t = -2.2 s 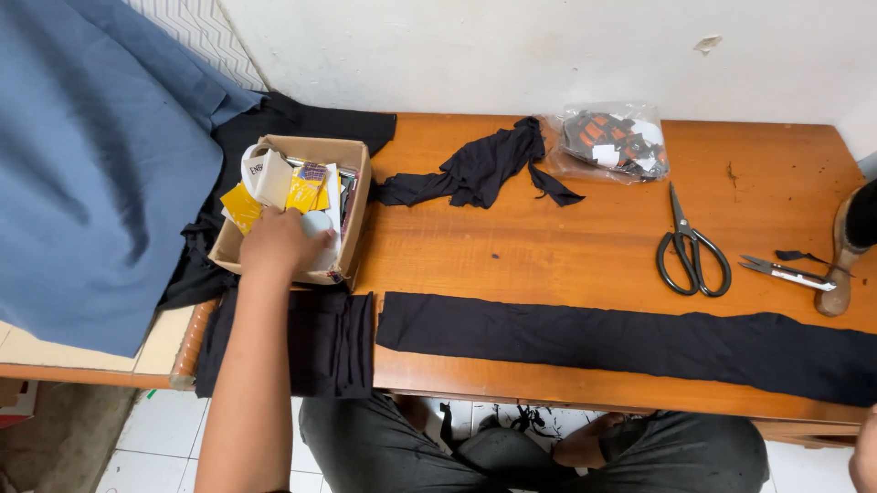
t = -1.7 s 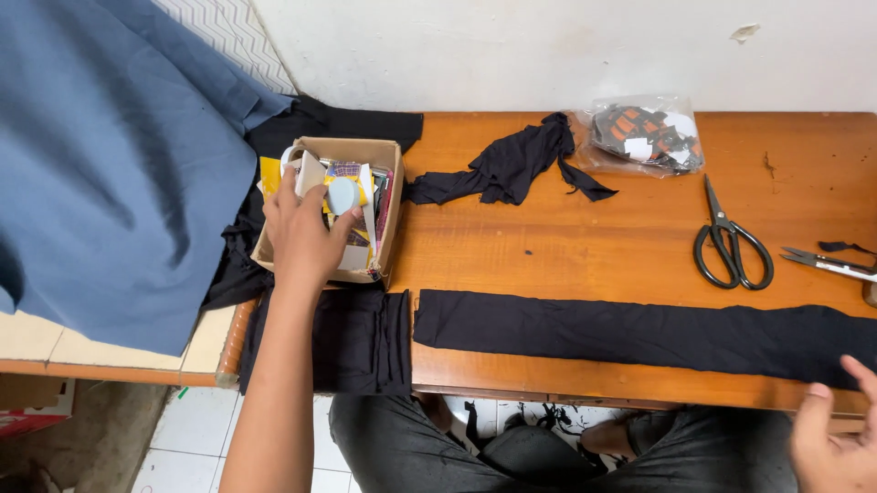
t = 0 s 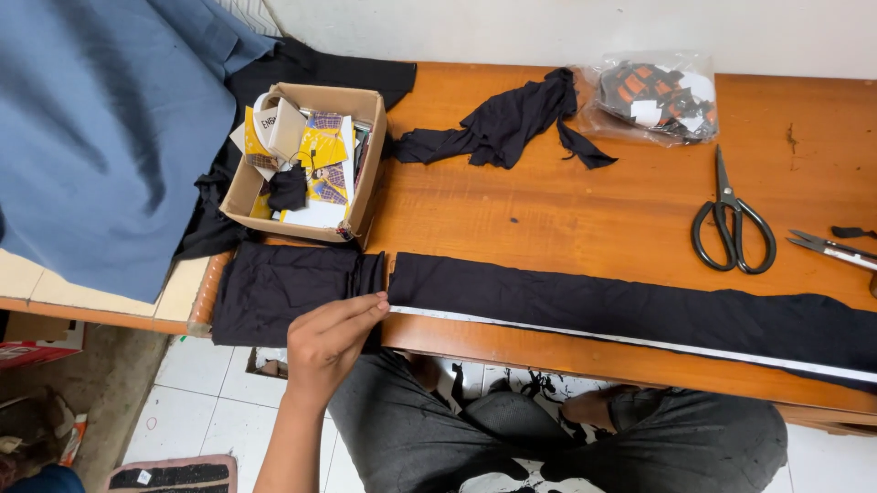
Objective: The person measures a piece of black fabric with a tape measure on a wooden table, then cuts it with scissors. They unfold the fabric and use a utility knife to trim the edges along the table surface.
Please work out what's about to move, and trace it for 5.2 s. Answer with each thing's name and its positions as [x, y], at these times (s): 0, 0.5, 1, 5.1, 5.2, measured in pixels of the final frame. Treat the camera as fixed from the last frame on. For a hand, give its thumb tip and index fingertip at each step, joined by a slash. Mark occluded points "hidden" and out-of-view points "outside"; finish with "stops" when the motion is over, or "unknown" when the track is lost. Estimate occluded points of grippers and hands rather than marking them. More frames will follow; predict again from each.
left hand: [379, 313]/[387, 307] [381, 326]/[383, 324] [370, 312]/[378, 304] unknown

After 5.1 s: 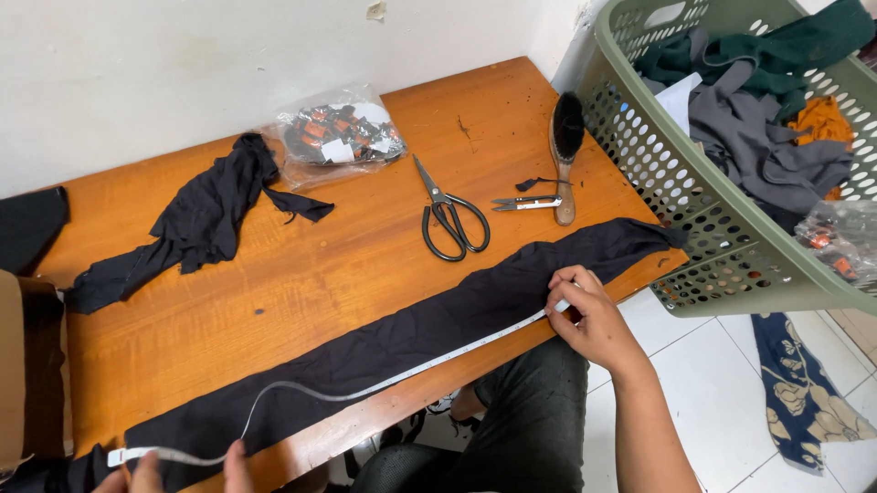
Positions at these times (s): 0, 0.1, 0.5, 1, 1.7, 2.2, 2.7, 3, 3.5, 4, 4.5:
round pale blue tape measure: [563, 303] [566, 303] [573, 308] [621, 314] [584, 313] [621, 375] [561, 431] [555, 433] [500, 444] outside outside
large black-handled scissors: [445, 211] [445, 211] [445, 211] [445, 211] [445, 211] [445, 211] [445, 211] [445, 211] [445, 211] [441, 209] [539, 247]
right hand: [552, 310]/[548, 316] [554, 310]/[548, 316] [559, 313]/[554, 317] [579, 307]/[607, 319] [560, 327]/[577, 329] [589, 372]/[597, 367] [555, 433]/[533, 418] [537, 448]/[532, 414] [516, 448]/[481, 431] [447, 250]/[443, 212] [531, 311]/[506, 244]

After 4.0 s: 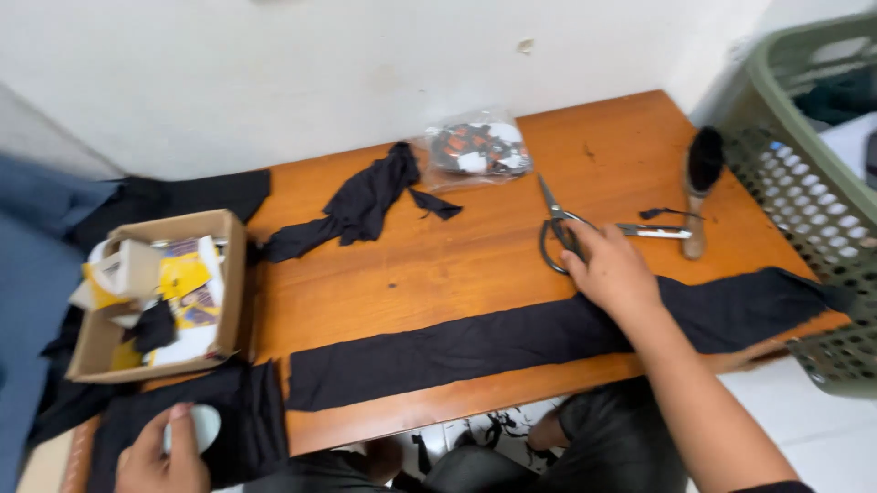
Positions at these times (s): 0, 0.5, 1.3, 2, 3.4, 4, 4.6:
round pale blue tape measure: [195, 429] [183, 402] stops
large black-handled scissors: [562, 226] [664, 271] [679, 430] [663, 410] [662, 406] [661, 392] [661, 384]
left hand: [178, 411]/[180, 409] [334, 390]/[314, 373] [644, 347]/[635, 352] [649, 347]/[648, 345] [650, 350]/[646, 349] [653, 354]/[649, 353] [652, 357]/[649, 356]
right hand: [569, 260]/[570, 225] [659, 319]/[635, 259] [740, 450]/[655, 410] [679, 404]/[642, 394] [676, 393]/[641, 401] [676, 378]/[631, 393] [682, 372]/[632, 391]

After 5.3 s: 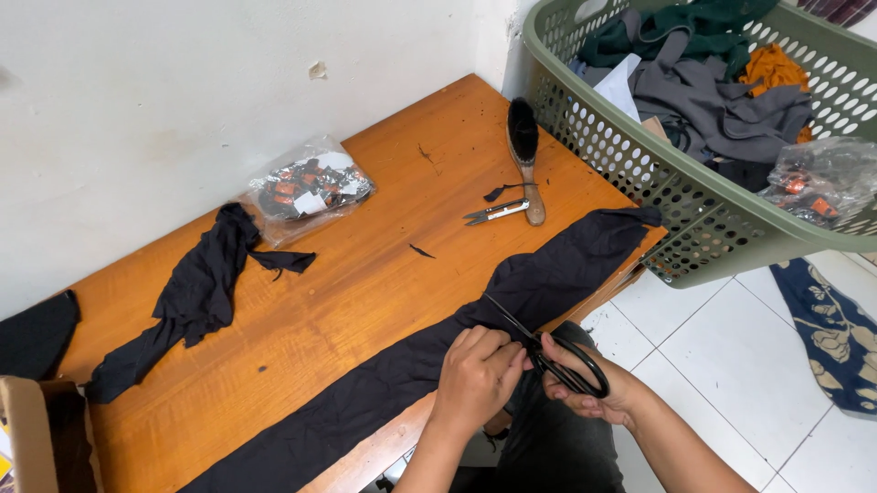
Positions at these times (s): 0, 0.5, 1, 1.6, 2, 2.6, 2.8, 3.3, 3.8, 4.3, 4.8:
long black fabric piece: [349, 408] [345, 412] [345, 413] [343, 417] [330, 435] [318, 457] stops
black fabric offcut: hidden hidden hidden hidden [577, 261] [577, 261] [562, 270] outside outside [443, 489] hidden
large black-handled scissors: [543, 353] [539, 356] [538, 357] [535, 354] [547, 316] [416, 268] [422, 274] stops
left hand: [523, 349]/[520, 351] [524, 354]/[520, 359] [528, 365]/[523, 371] [525, 374]/[522, 373] [402, 412]/[374, 367] [377, 466]/[354, 414] [375, 468]/[351, 414] outside/[482, 475] outside [414, 487]/[439, 477] outside
right hand: [544, 332]/[523, 369] [540, 347]/[531, 383] [532, 350]/[540, 384] [532, 345]/[546, 380] [547, 340]/[542, 285] [434, 278]/[436, 261] [509, 291]/[538, 250] [496, 477]/[483, 453] outside outside/[447, 473] outside

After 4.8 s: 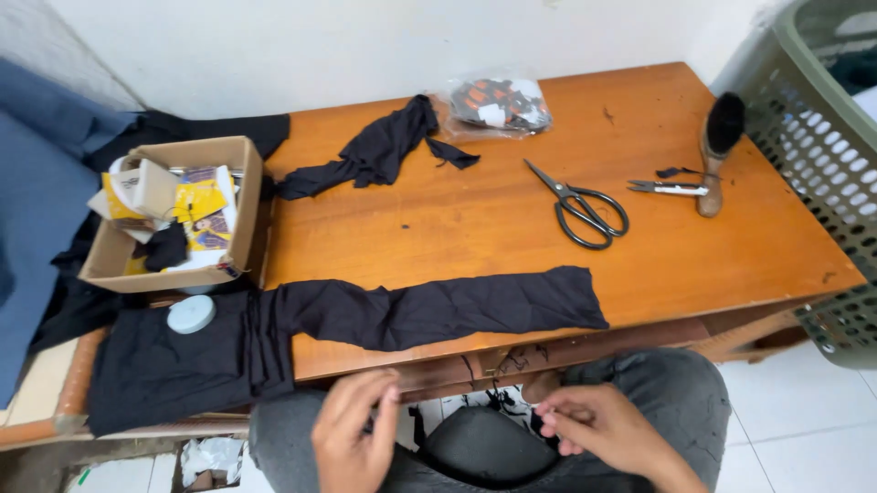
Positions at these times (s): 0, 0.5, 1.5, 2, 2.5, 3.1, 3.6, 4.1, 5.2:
long black fabric piece: [432, 310] [455, 317] [451, 231] [475, 235] [528, 299] [506, 212] [486, 233] [463, 212] [437, 236]
left hand: [392, 388]/[397, 381] [331, 322]/[352, 290] [308, 214]/[316, 204] [308, 295]/[292, 287] [537, 247]/[520, 173] [383, 218]/[386, 211] [325, 197]/[316, 194] [214, 204]/[230, 215] [280, 334]/[294, 317]
right hand: [548, 408]/[540, 405] [578, 316]/[581, 309] [618, 222]/[621, 219] [697, 123]/[693, 129] [552, 203]/[519, 139] [737, 115]/[728, 35] [716, 88]/[697, 63] [785, 68]/[777, 66] [628, 275]/[621, 263]

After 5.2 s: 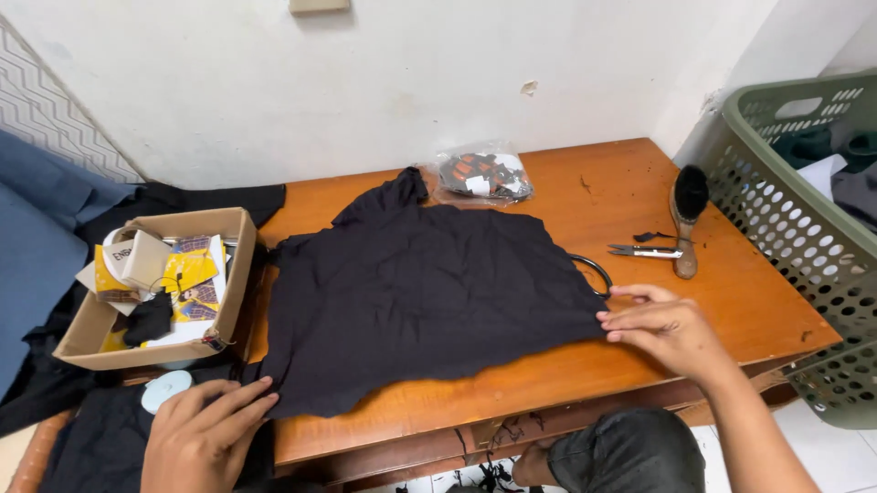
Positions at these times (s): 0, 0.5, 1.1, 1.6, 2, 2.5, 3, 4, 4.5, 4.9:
long black fabric piece: [425, 301] [441, 346] [441, 346] [441, 346] [451, 342] [467, 334] [431, 300] [412, 326] [396, 331] [399, 329]
large black-handled scissors: [582, 270] [582, 270] [573, 263] [658, 250] [664, 257] stops
small silver thread snips: [645, 251] [645, 251] [645, 251] [695, 233] stops
ragged black fabric scrap: [381, 201] [381, 201] [381, 201] [381, 201] [381, 201] [381, 201] [352, 177] [338, 192] stops
left hand: [261, 410]/[276, 391] [280, 449]/[273, 445] [378, 368]/[349, 307] [376, 356]/[348, 297] [390, 323]/[364, 272] [451, 256]/[453, 240] [426, 219]/[418, 184] [404, 414]/[368, 327] [377, 303]/[369, 278] [418, 224]/[415, 228]
right hand: [613, 337]/[605, 325] [629, 313]/[611, 315] [573, 276]/[568, 252] [626, 271]/[629, 243] [596, 362]/[580, 322] [594, 370]/[577, 328] [540, 372]/[531, 346] [515, 394]/[524, 330] [513, 444]/[499, 439] [497, 422]/[481, 444]

